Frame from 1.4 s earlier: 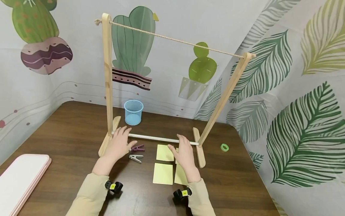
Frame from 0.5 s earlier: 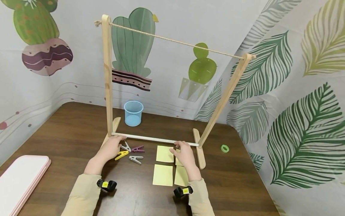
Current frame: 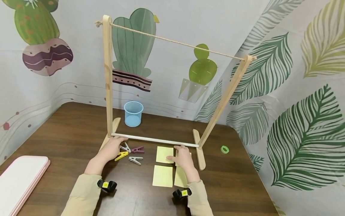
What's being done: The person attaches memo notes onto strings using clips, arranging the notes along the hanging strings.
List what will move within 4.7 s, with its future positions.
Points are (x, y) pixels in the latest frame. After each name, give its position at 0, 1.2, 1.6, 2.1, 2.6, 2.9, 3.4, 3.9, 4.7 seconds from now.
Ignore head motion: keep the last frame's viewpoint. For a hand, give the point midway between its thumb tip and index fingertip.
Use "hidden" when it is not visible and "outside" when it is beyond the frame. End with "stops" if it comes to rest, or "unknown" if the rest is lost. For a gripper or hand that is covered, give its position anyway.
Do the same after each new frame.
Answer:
gray plastic clothespin: (126, 148) (126, 149) (126, 149) (125, 148) (130, 145) (133, 144) (140, 143) (142, 139) (157, 132)
yellow memo note: (165, 155) (165, 155) (165, 154) (165, 153) (167, 151) (168, 150) (170, 146) (170, 144) (181, 137)
left hand: (125, 143) (124, 148) (124, 147) (124, 146) (127, 143) (131, 143) (140, 142) (144, 139) (159, 132)
right hand: (171, 152) (169, 154) (170, 153) (170, 152) (168, 154) (169, 152) (170, 149) (172, 147) (183, 139)

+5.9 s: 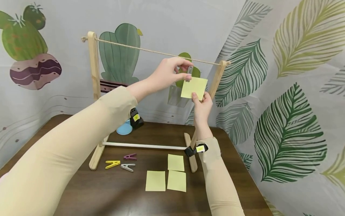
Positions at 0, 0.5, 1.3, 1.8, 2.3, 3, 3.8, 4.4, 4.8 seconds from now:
gray plastic clothespin: (190, 72) (205, 51) (208, 57) (206, 58) (204, 61) (205, 60) stops
yellow memo note: (194, 88) (198, 77) stops
left hand: (193, 71) (211, 48) (216, 46) (215, 48) (213, 51) (212, 52) (207, 48) (185, 66) (157, 89)
right hand: (196, 90) (200, 81) (202, 77) (201, 77) (201, 77) (201, 77) (200, 78) (192, 94) (186, 113)

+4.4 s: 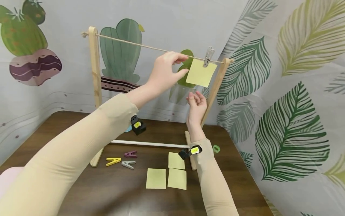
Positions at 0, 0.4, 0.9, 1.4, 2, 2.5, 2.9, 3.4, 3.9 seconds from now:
left hand: (188, 63) (159, 87) (142, 121) (135, 138) (137, 150) (135, 152) stops
right hand: (194, 92) (188, 111) (183, 132) (179, 144) (175, 151) (177, 156) stops

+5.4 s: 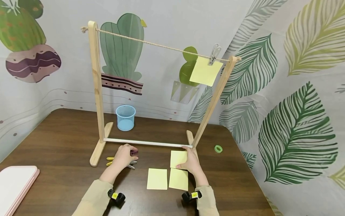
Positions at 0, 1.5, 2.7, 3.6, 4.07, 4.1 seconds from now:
purple plastic clothespin: (134, 153) (135, 148) (149, 111) (180, 59) (192, 35) (192, 34)
yellow memo note: (178, 160) (178, 157) (175, 125) (174, 85) (178, 71) (178, 71)
left hand: (137, 155) (140, 149) (156, 112) (189, 60) (197, 36) (197, 35)
right hand: (180, 157) (178, 157) (174, 125) (173, 85) (177, 72) (177, 71)

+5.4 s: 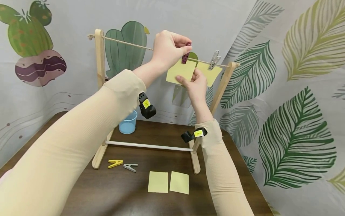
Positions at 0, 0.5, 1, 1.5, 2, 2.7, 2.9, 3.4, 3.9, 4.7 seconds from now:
left hand: (193, 43) (192, 46) (190, 46) (187, 45) (173, 60) (147, 97) (140, 107) (130, 129) (124, 144) (122, 161)
right hand: (180, 72) (181, 72) (181, 74) (179, 79) (175, 94) (171, 123) (170, 131) (163, 146) (158, 156) (153, 172)

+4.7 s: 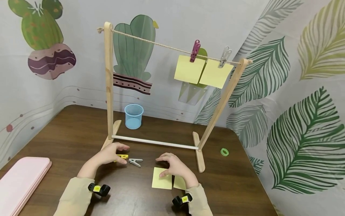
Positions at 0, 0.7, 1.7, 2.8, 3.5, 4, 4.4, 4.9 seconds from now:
yellow plastic clothespin: (123, 157) (122, 156) (122, 157) (121, 157) (122, 156) (123, 152) (125, 150) (126, 146)
yellow memo note: (162, 178) (161, 177) (161, 174) (161, 171) stops
left hand: (128, 156) (124, 160) (121, 161) (120, 161) (122, 159) (124, 154) (126, 149) (127, 144)
right hand: (158, 169) (157, 171) (159, 173) (160, 170) (162, 164) stops

